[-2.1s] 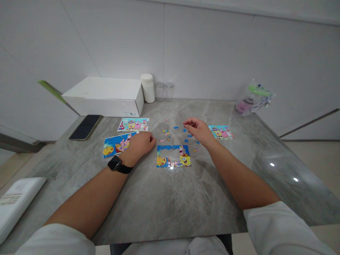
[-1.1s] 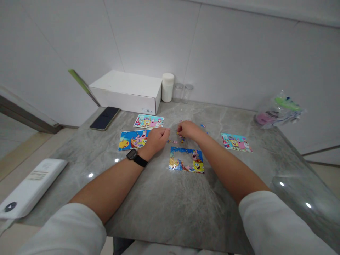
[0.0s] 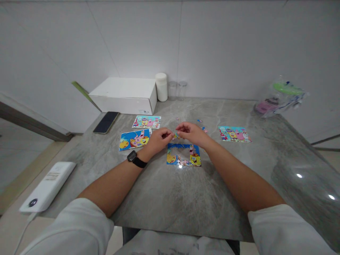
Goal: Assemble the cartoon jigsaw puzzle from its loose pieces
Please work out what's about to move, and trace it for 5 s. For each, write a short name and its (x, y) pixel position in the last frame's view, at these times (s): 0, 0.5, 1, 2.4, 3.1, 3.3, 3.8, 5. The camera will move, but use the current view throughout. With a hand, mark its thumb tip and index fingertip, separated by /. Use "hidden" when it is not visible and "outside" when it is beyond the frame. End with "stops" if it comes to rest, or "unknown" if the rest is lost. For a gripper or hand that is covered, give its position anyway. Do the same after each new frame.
yellow-green jigsaw piece: (176, 134) (174, 142) (170, 149) hidden (171, 151) stops
left hand: (173, 135)/(171, 140) (169, 139)/(167, 135) (170, 160)/(170, 150) (170, 160)/(171, 156) (165, 146)/(159, 153) (159, 140)/(153, 149) (158, 140)/(152, 148) (163, 143)/(154, 151)
right hand: (177, 134)/(176, 131) (177, 142)/(176, 142) (175, 150)/(172, 150) (175, 145)/(173, 146) (203, 115)/(202, 115) (211, 107)/(210, 108) (218, 103)/(217, 105) (200, 129)/(199, 127)

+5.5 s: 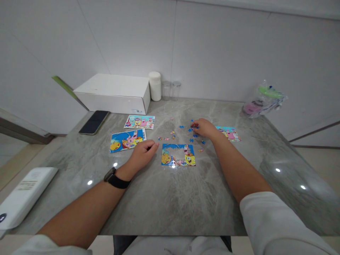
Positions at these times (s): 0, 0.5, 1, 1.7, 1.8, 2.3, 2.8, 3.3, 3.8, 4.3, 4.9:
blue patterned jigsaw piece: (194, 127) (194, 126) (177, 131) (161, 143) (161, 143) (160, 142) (161, 141) (162, 143) (164, 143) (164, 146) (164, 148)
left hand: (158, 144)/(149, 152) (159, 144)/(149, 153) (161, 146)/(153, 154) (160, 144)/(158, 149) (160, 143)/(158, 148) (159, 142)/(157, 147) (160, 144)/(159, 148) (163, 150)/(164, 143) (163, 150)/(163, 146) stops
right hand: (194, 130)/(192, 127) (195, 129)/(193, 127) (177, 133)/(177, 131) (162, 146)/(162, 142) (162, 147)/(161, 143) (165, 148)/(159, 140) (164, 145)/(160, 141) (163, 144)/(164, 140) (164, 141)/(164, 140) (164, 147)/(164, 142) (182, 128)/(181, 127)

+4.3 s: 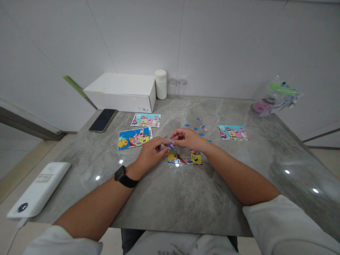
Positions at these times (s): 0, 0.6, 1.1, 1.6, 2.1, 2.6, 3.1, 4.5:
blue patterned jigsaw piece: (171, 144) (170, 146) (177, 149) (187, 150) (187, 149) (189, 152) stops
left hand: (170, 148)/(170, 146) (170, 148)/(169, 147) (176, 149)/(175, 148) (185, 151)/(186, 148) (183, 153)/(186, 150) (185, 157)/(189, 155) (183, 156)/(188, 155) (175, 152)/(178, 157)
right hand: (171, 145)/(171, 140) (189, 126)/(187, 125) (199, 144)/(196, 144) (197, 146)/(194, 146) (198, 144)/(195, 144) (200, 143)/(197, 144) (201, 143)/(197, 144) (212, 128)/(211, 125)

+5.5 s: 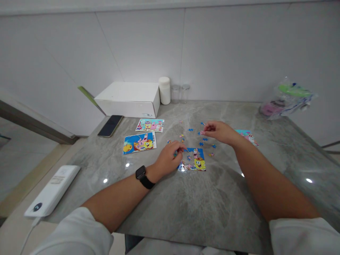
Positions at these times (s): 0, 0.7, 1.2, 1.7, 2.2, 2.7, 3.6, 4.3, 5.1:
pink jigsaw piece: (202, 132) (184, 144) (186, 147) (187, 148) (190, 153) (191, 155) (191, 151) (193, 144) (194, 149)
left hand: (180, 153)/(186, 151) (182, 146)/(181, 150) (184, 150)/(184, 153) (185, 151)/(185, 155) (186, 153)/(185, 156) (184, 161)/(190, 162) stops
right hand: (201, 134)/(204, 134) (184, 146)/(187, 144) (186, 149)/(187, 145) (187, 148)/(187, 144) (191, 154)/(190, 153) (195, 157)/(193, 157) (196, 151)/(191, 152) (195, 145)/(192, 145) (195, 150)/(191, 149)

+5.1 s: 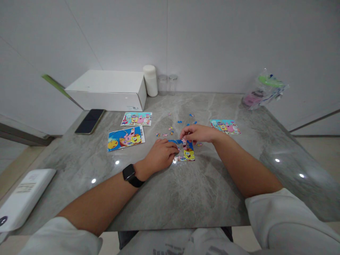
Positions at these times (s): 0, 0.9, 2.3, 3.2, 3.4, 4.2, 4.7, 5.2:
pink jigsaw piece: (183, 140) (180, 148) (178, 147) (177, 144) (177, 144) (182, 148) (183, 149) (185, 149)
left hand: (174, 154)/(180, 154) (174, 154)/(179, 154) (178, 150)/(178, 148) (178, 148)/(177, 142) (177, 147)/(177, 143) (181, 150)/(182, 148) (182, 152)/(184, 148) (183, 154)/(185, 152)
right hand: (184, 141)/(181, 141) (184, 149)/(182, 149) (181, 149)/(179, 144) (177, 146)/(177, 143) (177, 146)/(178, 143) (195, 148)/(190, 148) (192, 151)/(187, 151) (192, 151)/(187, 152)

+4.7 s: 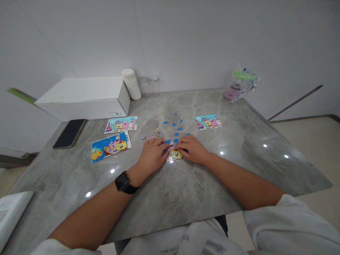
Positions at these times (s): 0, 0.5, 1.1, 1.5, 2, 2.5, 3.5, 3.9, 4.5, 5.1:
left hand: (169, 152)/(171, 148) (170, 154)/(173, 152) (161, 148)/(165, 146) (163, 150)/(164, 148) (164, 149)/(163, 147) (163, 149)/(163, 148) (163, 151)/(163, 151) (160, 147)/(162, 148) (165, 152)/(163, 149) (164, 152)/(163, 150)
right hand: (179, 149)/(174, 151) (179, 150)/(174, 151) (179, 151)/(175, 151) (177, 152)/(172, 150) (175, 157)/(169, 151) stops

